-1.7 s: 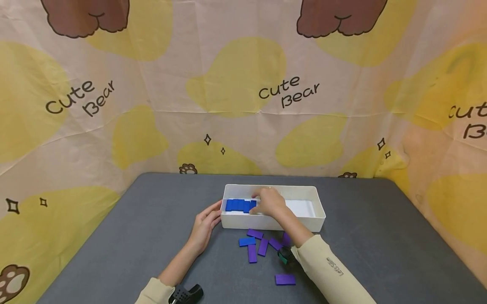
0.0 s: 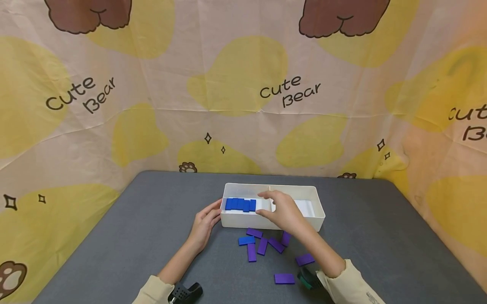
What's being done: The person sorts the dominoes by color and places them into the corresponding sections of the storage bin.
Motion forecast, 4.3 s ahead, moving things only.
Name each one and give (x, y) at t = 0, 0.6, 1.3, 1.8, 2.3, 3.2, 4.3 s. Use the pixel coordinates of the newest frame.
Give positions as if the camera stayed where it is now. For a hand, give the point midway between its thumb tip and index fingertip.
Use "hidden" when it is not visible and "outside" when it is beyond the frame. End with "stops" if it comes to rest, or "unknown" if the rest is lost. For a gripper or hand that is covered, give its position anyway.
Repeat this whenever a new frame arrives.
purple domino: (252, 253) (252, 253) (252, 253) (252, 253) (252, 253) (250, 263) (247, 267)
purple domino: (263, 246) (263, 246) (263, 246) (263, 246) (263, 246) (267, 256) (268, 254)
right hand: (255, 204) (249, 212) (240, 227) (243, 238) (246, 240) (246, 249) (244, 249)

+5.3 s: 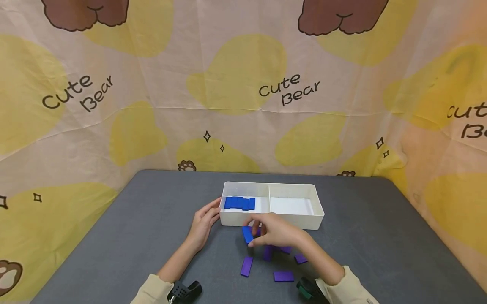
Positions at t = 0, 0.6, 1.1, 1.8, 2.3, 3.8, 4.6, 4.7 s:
blue domino: (248, 236) (253, 222) (257, 208) (262, 202) (260, 202) (260, 207) stops
right hand: (243, 238) (248, 225) (253, 211) (258, 204) (256, 203) (259, 200) (275, 198) (278, 196)

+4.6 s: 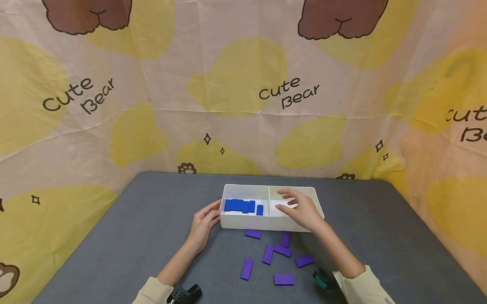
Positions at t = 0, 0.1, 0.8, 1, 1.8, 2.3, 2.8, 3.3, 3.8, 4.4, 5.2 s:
left hand: (218, 206) (218, 206) (218, 205) (218, 205) (229, 207) (240, 217) (250, 226) (252, 240) (251, 255) (247, 272) (248, 267)
right hand: (275, 200) (278, 199) (293, 197) (299, 197) (317, 202) (318, 204) (318, 205) unknown

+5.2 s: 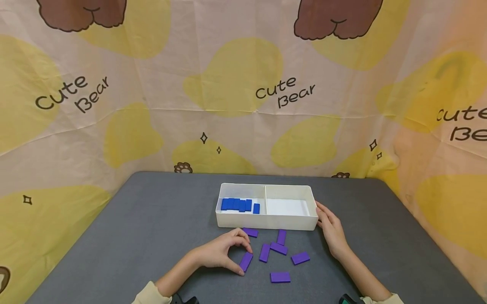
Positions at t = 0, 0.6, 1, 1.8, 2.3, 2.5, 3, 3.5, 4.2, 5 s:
purple domino: (246, 262) (247, 249) (251, 244) (258, 239) (265, 234) (268, 229) (274, 216) (279, 209) (291, 201) (299, 199)
left hand: (245, 265) (248, 251) (251, 247) (258, 241) (265, 235) (268, 232) (274, 218) (279, 210) (291, 204) (300, 201)

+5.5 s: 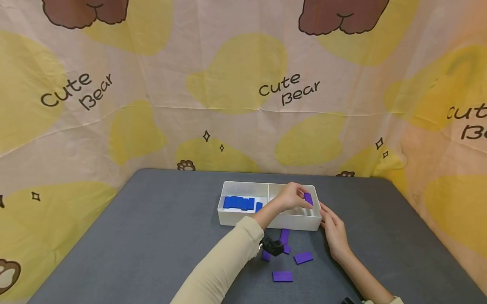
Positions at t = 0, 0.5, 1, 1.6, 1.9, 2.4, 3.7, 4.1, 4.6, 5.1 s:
left hand: (308, 201) (309, 204) (309, 205) (308, 208) (307, 208) (306, 206) (294, 202) (284, 204) (271, 216) (261, 231)

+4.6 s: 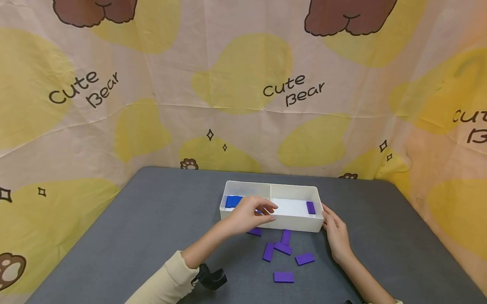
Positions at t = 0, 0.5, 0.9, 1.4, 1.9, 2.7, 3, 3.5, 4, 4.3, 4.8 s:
purple domino: (254, 231) (254, 231) (254, 231) (254, 231) (258, 233) (261, 237) (260, 240) (259, 245) (259, 243) (261, 240) (264, 237)
left hand: (274, 216) (263, 231) (256, 232) (251, 232) (250, 233) (258, 239) (258, 243) (257, 247) (258, 244) (260, 243) (263, 239)

